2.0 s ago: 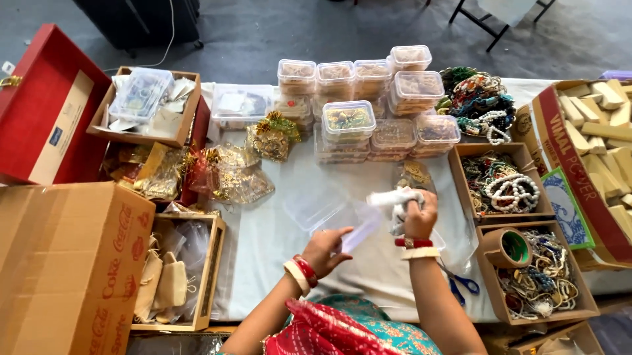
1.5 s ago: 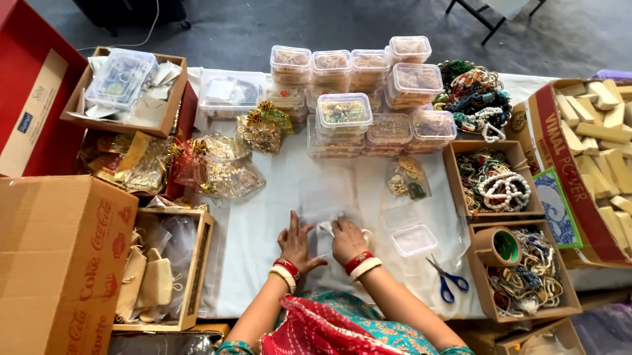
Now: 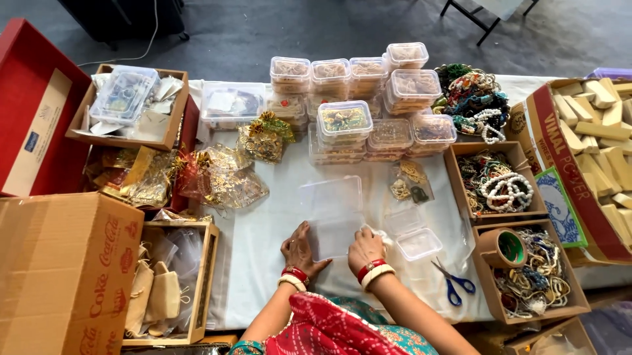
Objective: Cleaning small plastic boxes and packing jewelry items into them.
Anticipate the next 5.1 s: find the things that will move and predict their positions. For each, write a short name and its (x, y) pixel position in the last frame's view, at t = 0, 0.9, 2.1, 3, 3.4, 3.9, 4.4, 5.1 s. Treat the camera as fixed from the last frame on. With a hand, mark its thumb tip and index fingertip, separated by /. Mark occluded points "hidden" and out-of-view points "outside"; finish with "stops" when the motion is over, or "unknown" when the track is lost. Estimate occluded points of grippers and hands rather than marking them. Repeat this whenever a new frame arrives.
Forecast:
clear hinged plastic box: (335, 225) (343, 204) stops
white wiping cloth: (380, 238) (417, 279) (411, 278) stops
sheer gold jewelry pouch: (235, 185) (235, 185) (335, 220) (339, 221) (333, 225) (343, 223) (342, 223) (346, 217)
left hand: (330, 262)/(308, 225) (306, 217)/(284, 198) (320, 217)/(320, 207) (322, 222)/(329, 224) (307, 219)/(320, 216) (326, 233)/(330, 216) (327, 240)/(337, 238) (333, 235)/(338, 232)
right hand: (355, 251)/(357, 250) (367, 274)/(372, 256) (346, 221)/(343, 216) (354, 223)/(356, 215) (351, 228)/(351, 216) (360, 229)/(349, 216) (357, 243)/(351, 241) (363, 243)/(356, 235)

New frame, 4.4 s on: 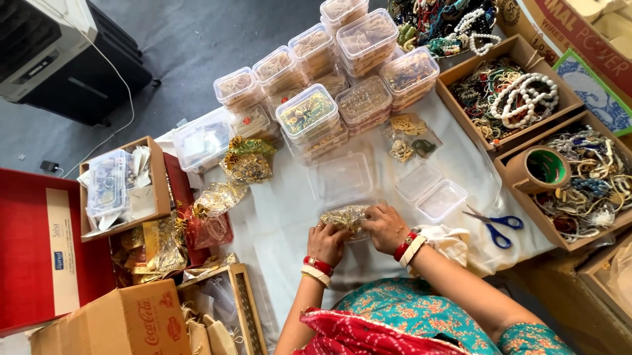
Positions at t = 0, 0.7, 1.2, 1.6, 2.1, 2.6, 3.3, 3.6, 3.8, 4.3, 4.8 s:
clear hinged plastic box: (346, 199) (346, 199) (350, 201) (354, 215) (347, 204) (345, 201) (346, 198) (345, 198) (350, 197) (352, 213) (344, 221)
left hand: (341, 240)/(350, 234) (345, 232)/(348, 227) (350, 240)/(349, 228) (348, 232)/(349, 226) (350, 224)/(347, 224) (350, 226)/(348, 224) (341, 236)/(338, 218) (349, 233)/(352, 210) (350, 234)/(355, 220) (348, 237)/(344, 212) (315, 248)/(312, 238)
right hand: (372, 231)/(365, 231) (376, 231)/(366, 226) (370, 170)/(382, 147) (374, 197)/(367, 182) (357, 239)/(356, 224) (366, 219)/(365, 219) (372, 213)/(370, 213) (374, 215)/(369, 213) (378, 207)/(369, 197) (375, 189)/(368, 172) (371, 240)/(360, 224)

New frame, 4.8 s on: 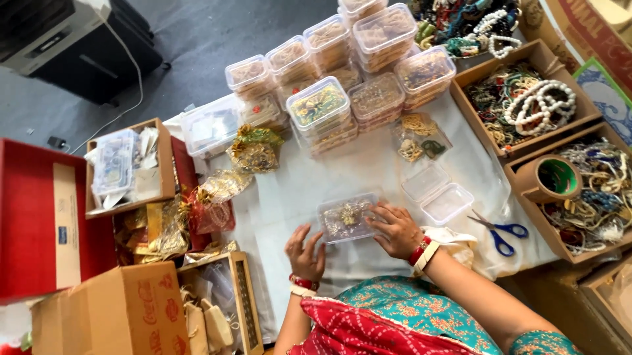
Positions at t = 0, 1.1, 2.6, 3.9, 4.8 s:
clear hinged plastic box: (350, 218) (349, 220) (276, 160) (279, 142) (279, 142)
sheer gold jewelry pouch: (349, 218) (347, 219) (273, 158) (278, 145) (278, 145)
green and gold jewelry pouch: hidden hidden (221, 178) (307, 200) (258, 204)
left hand: (319, 243)/(317, 233) (342, 245)/(325, 226) (199, 191)/(190, 187) (303, 221)/(306, 215) (236, 195)/(221, 194)
right hand: (376, 238)/(366, 221) (372, 241)/(366, 222) (284, 169)/(274, 161) (354, 238)/(343, 227) (366, 235)/(353, 225)

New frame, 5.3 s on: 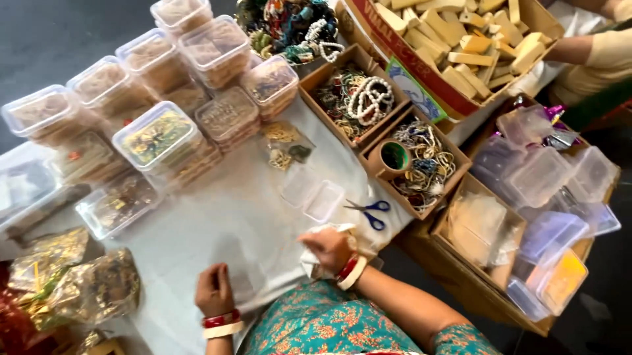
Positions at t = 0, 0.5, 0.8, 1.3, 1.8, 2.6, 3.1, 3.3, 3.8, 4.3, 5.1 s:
white wiping cloth: (324, 252) (324, 252) (324, 252) (324, 252) (324, 252) (324, 252) (324, 252) (324, 252) (269, 285) (244, 313) (244, 249)
clear bluish hinged plastic box: (551, 237) (551, 237) (551, 237) (551, 237) (551, 237) (569, 202) (242, 287) (233, 303) (231, 300) (239, 280) (233, 297)
left hand: (224, 268)/(221, 269) (246, 265)/(243, 266) (250, 259)/(247, 262) (250, 263)/(248, 266) (236, 264)/(231, 267) (254, 270)/(253, 271) (206, 310)/(192, 289) (213, 323)/(183, 301) (250, 320)/(194, 305) (218, 303)/(197, 295) (254, 315)/(195, 300)
right hand: (305, 246)/(303, 242) (460, 209)/(476, 205) (443, 227)/(452, 210) (463, 214)/(470, 209) (496, 224)/(512, 217) (545, 224)/(569, 227) (288, 274)/(278, 271) (297, 284)/(291, 265) (283, 276)/(267, 268) (253, 327)/(222, 318) (248, 261)/(228, 253)

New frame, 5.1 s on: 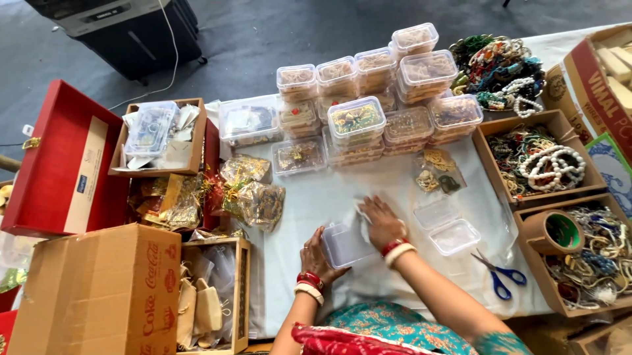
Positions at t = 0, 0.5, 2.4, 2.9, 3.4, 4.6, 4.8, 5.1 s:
white wiping cloth: (367, 215) (367, 221) hidden (392, 259) (372, 233) (415, 215) (388, 229) (398, 212)
clear bluish hinged plastic box: (348, 244) (348, 242) (337, 225) (353, 235) (354, 233) (388, 239) (382, 255) (383, 248)
left hand: (348, 270)/(318, 229) (347, 269)/(317, 230) (342, 235)/(338, 224) (378, 249)/(340, 226) (378, 251)/(344, 224) (373, 241)/(368, 234) (370, 240)/(366, 234) (364, 245)/(368, 239)
right hand: (367, 226)/(356, 210) (355, 251)/(347, 232) unknown

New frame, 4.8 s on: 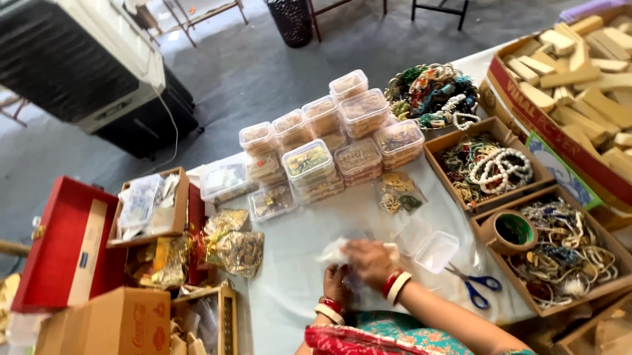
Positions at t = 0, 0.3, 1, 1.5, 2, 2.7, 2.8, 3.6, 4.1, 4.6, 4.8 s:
white wiping cloth: (341, 250) (357, 234) (327, 236) (364, 274) (393, 295) (393, 295) (393, 295) (393, 295) (361, 283) (359, 250) (348, 256)
clear bluish hinged plastic box: (357, 279) (355, 272) (343, 289) (305, 257) (315, 256) (324, 267) (319, 267) (332, 249) (328, 250) (321, 248) (324, 247)
left hand: (343, 266)/(341, 261) (336, 271)/(340, 266) (321, 269)/(347, 267) (279, 260)/(315, 247) (307, 261)/(292, 253) (323, 286)/(305, 269) (322, 280)/(288, 266) (330, 288)/(313, 279) (327, 285)/(309, 279) (324, 285)/(305, 275) (323, 285)/(297, 268)
right hand: (358, 259)/(345, 248) (371, 241)/(361, 229) (328, 256)/(327, 234) (373, 266)/(381, 263) (351, 254)/(334, 239) (343, 273)/(339, 264) (338, 268)/(337, 262) (341, 261)/(335, 245) (379, 289)/(366, 284) (329, 260)/(320, 255) (318, 278)/(309, 273)

